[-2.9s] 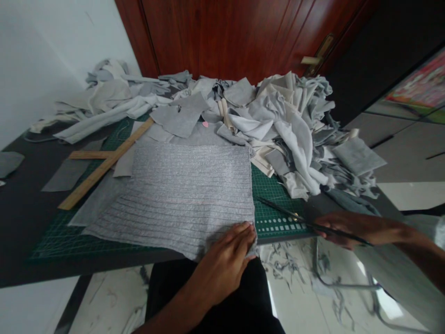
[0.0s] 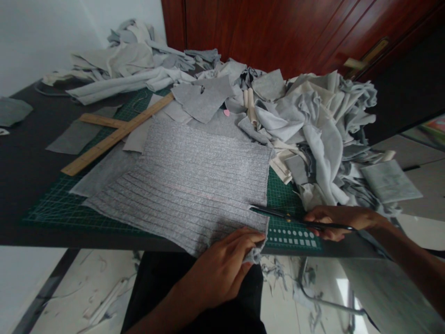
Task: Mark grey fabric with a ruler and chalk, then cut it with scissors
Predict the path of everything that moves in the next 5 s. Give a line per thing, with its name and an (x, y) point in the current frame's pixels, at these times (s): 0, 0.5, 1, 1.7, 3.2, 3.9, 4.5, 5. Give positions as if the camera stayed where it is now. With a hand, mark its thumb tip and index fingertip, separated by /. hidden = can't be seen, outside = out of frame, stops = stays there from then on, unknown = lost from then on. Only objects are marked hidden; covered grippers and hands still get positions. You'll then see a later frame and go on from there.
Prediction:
black tailor scissors: (290, 218) (281, 219) (275, 216) (274, 216) (273, 214) (262, 211) (259, 209) (259, 209)
right hand: (326, 242)/(319, 234) (321, 244)/(307, 235) (308, 241)/(301, 234) (307, 237)/(303, 233) (302, 238)/(304, 231) (292, 231)/(291, 227) (286, 233)/(292, 225) (284, 234)/(293, 224)

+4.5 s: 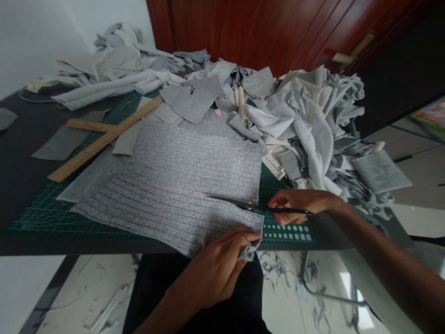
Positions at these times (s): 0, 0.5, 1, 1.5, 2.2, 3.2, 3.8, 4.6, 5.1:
black tailor scissors: (252, 206) (252, 206) (251, 206) (250, 206) (249, 206) (250, 206) (235, 203) (233, 204) (227, 201)
right hand: (278, 229)/(286, 221) (276, 230)/(286, 220) (274, 229)/(286, 220) (274, 227)/(285, 220) (273, 228)/(284, 220) (279, 224)/(284, 217) (262, 222)/(271, 214) (252, 225)/(268, 217) (251, 222)/(266, 211)

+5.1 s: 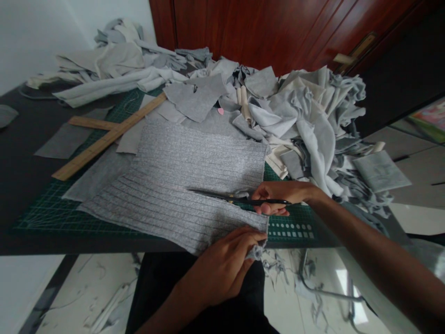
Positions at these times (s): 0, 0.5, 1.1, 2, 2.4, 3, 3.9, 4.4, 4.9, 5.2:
black tailor scissors: (233, 199) (223, 196) (223, 196) (217, 195) (207, 194) (206, 193) (202, 193) (202, 194) (199, 192) (197, 193)
right hand: (258, 220)/(271, 210) (243, 218)/(261, 209) (241, 222)/(261, 210) (235, 212)/(255, 205) (225, 213)/(247, 202) (224, 214)/(245, 203) (218, 215)/(242, 203) (216, 218)/(237, 205) (215, 215)/(238, 202) (211, 216)/(235, 204)

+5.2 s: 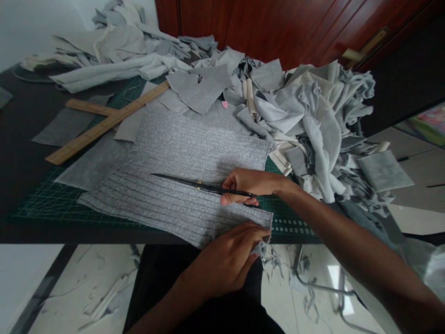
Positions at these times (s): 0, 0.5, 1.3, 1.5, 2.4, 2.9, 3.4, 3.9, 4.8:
black tailor scissors: (201, 186) (201, 185) (189, 185) (178, 183) (170, 185) (168, 186) (163, 184) (161, 187) (272, 116)
large grey ribbed fabric: (195, 172) (196, 169) (199, 167) (198, 165) (196, 162) (196, 162) (192, 159) (192, 159) (206, 155)
left hand: (256, 252)/(271, 240) (255, 254)/(271, 241) (259, 257)/(271, 244) (259, 256)/(271, 244) (259, 259)/(271, 246) (257, 258)/(270, 245) (256, 257)/(268, 245) (255, 257)/(267, 244) (196, 243)/(218, 225)
right hand: (216, 210)/(239, 198) (215, 207)/(240, 197) (204, 205)/(232, 196) (189, 207)/(223, 196) (186, 203)/(219, 194) (186, 211)/(216, 198) (180, 210)/(210, 198) (178, 217)/(205, 202) (261, 129)/(265, 147)

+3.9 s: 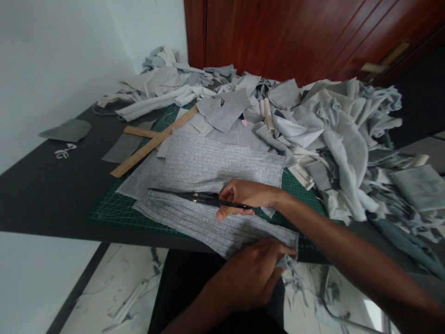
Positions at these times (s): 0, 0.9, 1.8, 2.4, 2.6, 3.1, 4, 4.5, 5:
black tailor scissors: (197, 197) (294, 133) (302, 132) (306, 142) (267, 188) (238, 195) (206, 191) (187, 185) (182, 184)
large grey ribbed fabric: (216, 171) (228, 166) stops
grey ribbed fabric strip: hidden (205, 230) (210, 150) (243, 99) stops
plain grey fabric strip: hidden hidden (250, 216) (217, 209) (206, 211) (193, 206) (188, 206) stops
left hand: (283, 270)/(295, 258) (224, 250)/(245, 235) (314, 102)/(287, 85) (207, 222)/(210, 204) (211, 239)/(215, 214) (219, 241)/(226, 214) (227, 242)/(228, 214) stops
right hand: (213, 224)/(233, 212) (284, 145)/(287, 160) (293, 145)/(294, 161) (325, 161)/(309, 175) (303, 204)/(295, 209) (254, 211)/(275, 205) (220, 213)/(240, 205) (195, 206)/(223, 198) (190, 202)/(220, 193)

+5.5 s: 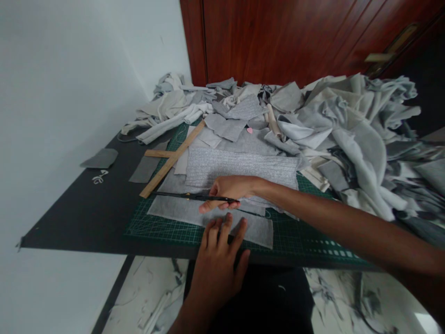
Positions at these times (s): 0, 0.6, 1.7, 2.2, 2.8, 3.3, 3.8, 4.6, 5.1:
black tailor scissors: (191, 196) (261, 176) (334, 133) (351, 128) (346, 128) (358, 127) (358, 126) (339, 205) (313, 163)
large grey ribbed fabric: (240, 168) (240, 168) (240, 168) (240, 168) (234, 178) (197, 82) (203, 106) stops
plain grey fabric strip: (209, 218) (218, 221) (262, 218) (306, 122) hidden hidden hidden hidden hidden
long wooden ruler: (174, 159) (174, 159) (174, 159) (174, 159) (174, 159) (174, 159) (174, 159) (174, 159) (189, 173)
left hand: (246, 247)/(246, 221) (249, 248)/(252, 221) (238, 225)/(224, 214) (261, 107)/(248, 118) (240, 167)/(235, 155) (184, 33)/(187, 41) (253, 195)/(257, 182) (276, 212)/(277, 219) (208, 194)/(199, 176)
right hand: (194, 218)/(221, 206) (314, 179)/(279, 206) (331, 152)/(314, 161) (344, 148)/(324, 155) (340, 151)/(321, 156) (349, 147)/(328, 153) (349, 147)/(329, 153) (400, 218)/(378, 228) (334, 193)/(334, 188)

